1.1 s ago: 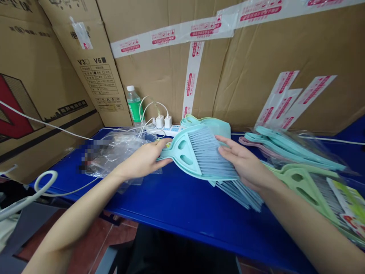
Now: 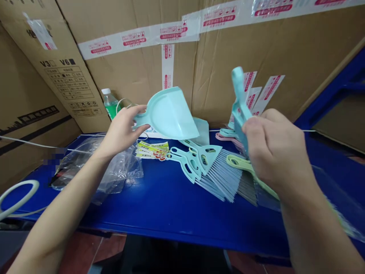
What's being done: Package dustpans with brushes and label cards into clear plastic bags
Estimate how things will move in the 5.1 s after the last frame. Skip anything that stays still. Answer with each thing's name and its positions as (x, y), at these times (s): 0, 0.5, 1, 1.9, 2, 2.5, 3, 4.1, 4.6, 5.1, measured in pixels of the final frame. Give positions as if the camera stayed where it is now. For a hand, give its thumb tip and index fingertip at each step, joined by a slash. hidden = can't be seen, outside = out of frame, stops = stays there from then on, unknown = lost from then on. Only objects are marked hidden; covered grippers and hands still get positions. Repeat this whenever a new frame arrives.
teal dustpan: (169, 114) (197, 128) (199, 131) (200, 132) (200, 132) (198, 130) stops
teal hand brush: (244, 118) (231, 152) (210, 157) (217, 161) (217, 160) (218, 158) (218, 158) (228, 166) (231, 168) hidden
light green dustpan: (268, 181) (268, 181) (268, 181) (268, 181) (268, 181) (268, 181) (268, 181) (309, 187) outside (211, 160)
light green hand brush: (284, 181) (284, 181) (284, 181) (284, 181) (284, 181) (284, 181) (284, 181) (305, 184) outside (211, 159)
clear plastic bag: (325, 199) (325, 199) (325, 199) (325, 199) (325, 199) (325, 199) (325, 199) (341, 198) outside (249, 177)
yellow-green label card: (315, 192) (315, 192) (315, 192) (315, 192) (315, 192) (315, 192) (315, 192) (342, 192) (293, 178) (235, 161)
left hand: (149, 125)/(149, 110) (179, 121)/(186, 121) (179, 122)/(189, 121) (178, 134)/(187, 130) (177, 130)/(185, 130) (175, 121)/(186, 123) (172, 124)/(183, 124) (200, 154)/(217, 156) (197, 153)/(218, 157) (173, 159)/(192, 139)
right hand: (247, 119)/(249, 142) (217, 140)/(227, 159) (192, 163)/(200, 176) (203, 165)/(207, 164) (202, 165)/(206, 163) (202, 165)/(206, 164) (203, 165)/(208, 164) (302, 210)/(280, 185) outside (222, 182)/(207, 169)

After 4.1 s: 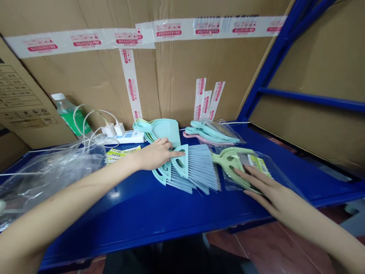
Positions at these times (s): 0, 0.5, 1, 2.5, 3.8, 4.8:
teal hand brush: (189, 162) (192, 163) hidden (204, 172) stops
light green dustpan: (244, 167) (287, 163) (168, 162) (103, 156) (118, 167) (156, 145)
light green hand brush: (242, 165) (287, 161) (170, 159) (106, 153) (126, 162) (162, 140)
clear plastic bag: (259, 171) (295, 168) (195, 170) (117, 153) (123, 173) (67, 161)
yellow-green label card: (259, 167) (230, 164) (184, 160) (162, 147) hidden (122, 156)
left hand: (168, 155)/(182, 154) (165, 154)/(184, 155) (137, 165)/(151, 143) (70, 158)/(96, 144) (84, 163)/(112, 148) (23, 173)/(61, 159)
right hand: (241, 186)/(229, 169) (295, 186)/(286, 161) (182, 179)/(171, 169) (164, 139)/(163, 124) (136, 150)/(138, 145) (162, 129)/(156, 131)

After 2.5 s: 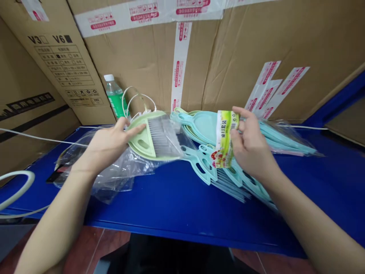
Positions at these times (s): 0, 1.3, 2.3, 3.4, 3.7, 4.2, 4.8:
light green dustpan: (151, 139) (167, 154) (217, 136) (206, 143) (207, 149) (205, 127) (218, 124)
light green hand brush: (152, 137) (169, 150) (212, 132) (198, 143) (200, 150) (339, 173) (277, 176)
clear plastic bag: (164, 139) (170, 160) (123, 138) (106, 153) stops
yellow-green label card: (224, 139) hidden (162, 142) stops
left hand: (122, 136)/(142, 126) (132, 143)/(157, 133) (90, 142)/(116, 135) (170, 161)/(172, 147) (169, 162)/(177, 148) (167, 137)/(167, 128) (199, 122)/(198, 111)
right hand: (222, 131)/(221, 112) (188, 138)/(185, 133) (224, 118)/(213, 119) (191, 168)/(201, 169) (185, 176)/(209, 182) (337, 170)/(364, 211) (298, 179)/(285, 174)

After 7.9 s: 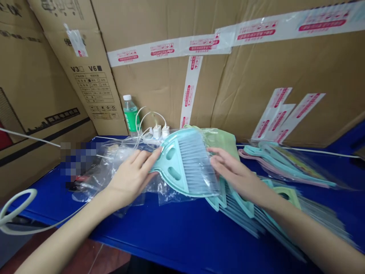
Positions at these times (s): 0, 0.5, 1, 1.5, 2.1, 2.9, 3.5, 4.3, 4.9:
light green hand brush: (297, 202) (297, 202) (297, 202) (297, 202) (297, 202) (297, 202) (297, 202) (309, 226) (335, 214)
teal dustpan: (187, 165) (206, 190) (220, 184) (216, 177) (221, 166) (245, 123) (232, 140) (235, 142) (235, 142)
teal hand brush: (185, 163) (201, 195) (215, 188) (210, 178) (213, 167) outside (304, 217) (303, 217) (344, 218)
clear plastic bag: (188, 174) (210, 199) (150, 149) (132, 166) (123, 163) stops
yellow-green label card: (202, 153) (209, 150) stops
pile of teal hand brushes: (242, 207) (242, 207) (242, 207) (242, 207) (242, 207) (242, 207) (242, 207) (256, 206) (307, 224)
left hand: (155, 170)/(164, 148) (179, 193)/(194, 190) (117, 163)/(135, 156) (122, 148)/(133, 146) (194, 179)/(193, 169) (211, 135)/(205, 126) (209, 141)/(204, 139) (205, 182)/(213, 188) (240, 196)/(252, 199)
right hand: (208, 156)/(200, 152) (224, 175)/(211, 166) (238, 161)/(225, 154) (238, 160)/(219, 152) (217, 200)/(224, 199) outside (302, 250)/(301, 209) outside/(307, 210) outside/(349, 210)

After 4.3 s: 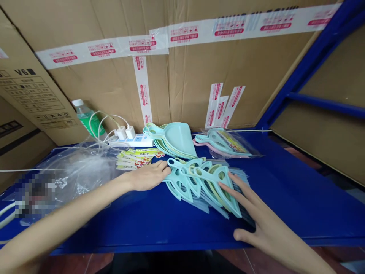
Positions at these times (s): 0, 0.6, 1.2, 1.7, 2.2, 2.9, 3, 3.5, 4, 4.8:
light green hand brush: (222, 192) (240, 179) (241, 173) (243, 175) (237, 171) stops
teal hand brush: (227, 185) (248, 179) (254, 179) (259, 186) (254, 183) stops
teal dustpan: (224, 142) (224, 142) (224, 142) (224, 142) (226, 141) (180, 150) (172, 156) (148, 167) (151, 174) (149, 173)
teal hand brush: (222, 140) (222, 140) (222, 140) (222, 140) (225, 139) (178, 149) (169, 155) (146, 167) (149, 173) (148, 171)
clear plastic bag: (236, 143) (236, 143) (236, 143) (236, 143) (236, 143) (182, 156) (174, 162) (154, 174) (156, 182) (155, 180)
yellow-green label card: (233, 141) (233, 141) (233, 141) (233, 141) (234, 141) (191, 148) (181, 157) (153, 167) (155, 173) (150, 173)
pile of teal hand brushes: (194, 186) (224, 190) (224, 188) (224, 187) (221, 183) stops
left hand: (157, 177)/(165, 180) (185, 181)/(194, 181) (161, 143)/(167, 140) (188, 200)/(194, 175) (213, 142)/(215, 136) (153, 151)/(164, 142) (140, 158)/(154, 149) (105, 169)/(125, 160) (106, 173)/(131, 164) (106, 175)/(129, 165)
right hand: (222, 227)/(218, 182) (248, 203)/(239, 176) (282, 206)/(243, 173) (279, 211)/(257, 175) (268, 184)/(257, 169) (277, 183)/(267, 175) (250, 177)/(239, 169) (151, 156)/(153, 147) (149, 162)/(154, 167) (142, 164)/(156, 171)

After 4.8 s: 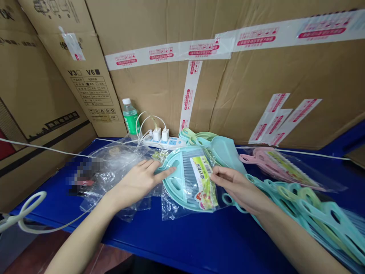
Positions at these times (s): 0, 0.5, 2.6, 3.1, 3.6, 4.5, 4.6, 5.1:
teal dustpan: (188, 180) (128, 143) (179, 177) (194, 185) (192, 198) (206, 184) (208, 178) (221, 166)
teal hand brush: (186, 177) (127, 141) (177, 174) (192, 182) (189, 195) (203, 180) (205, 177) (246, 196)
clear plastic bag: (188, 187) (145, 139) (183, 186) (196, 193) (193, 211) (128, 178) (121, 179) (121, 179)
yellow-green label card: (204, 183) (205, 176) hidden (162, 158) stops
left hand: (152, 173)/(175, 168) (102, 161)/(116, 147) (147, 176)/(162, 166) (163, 181)/(179, 174) (162, 201)/(176, 199) (167, 186)/(170, 159) (177, 183)/(178, 165) (184, 187)/(185, 177)
right hand: (207, 173)/(212, 182) (201, 163)/(194, 162) (204, 161)/(201, 154) (211, 169)/(205, 173) (207, 178)/(206, 183) (222, 165)/(213, 165) (234, 160)/(230, 155) (226, 200)/(251, 225)

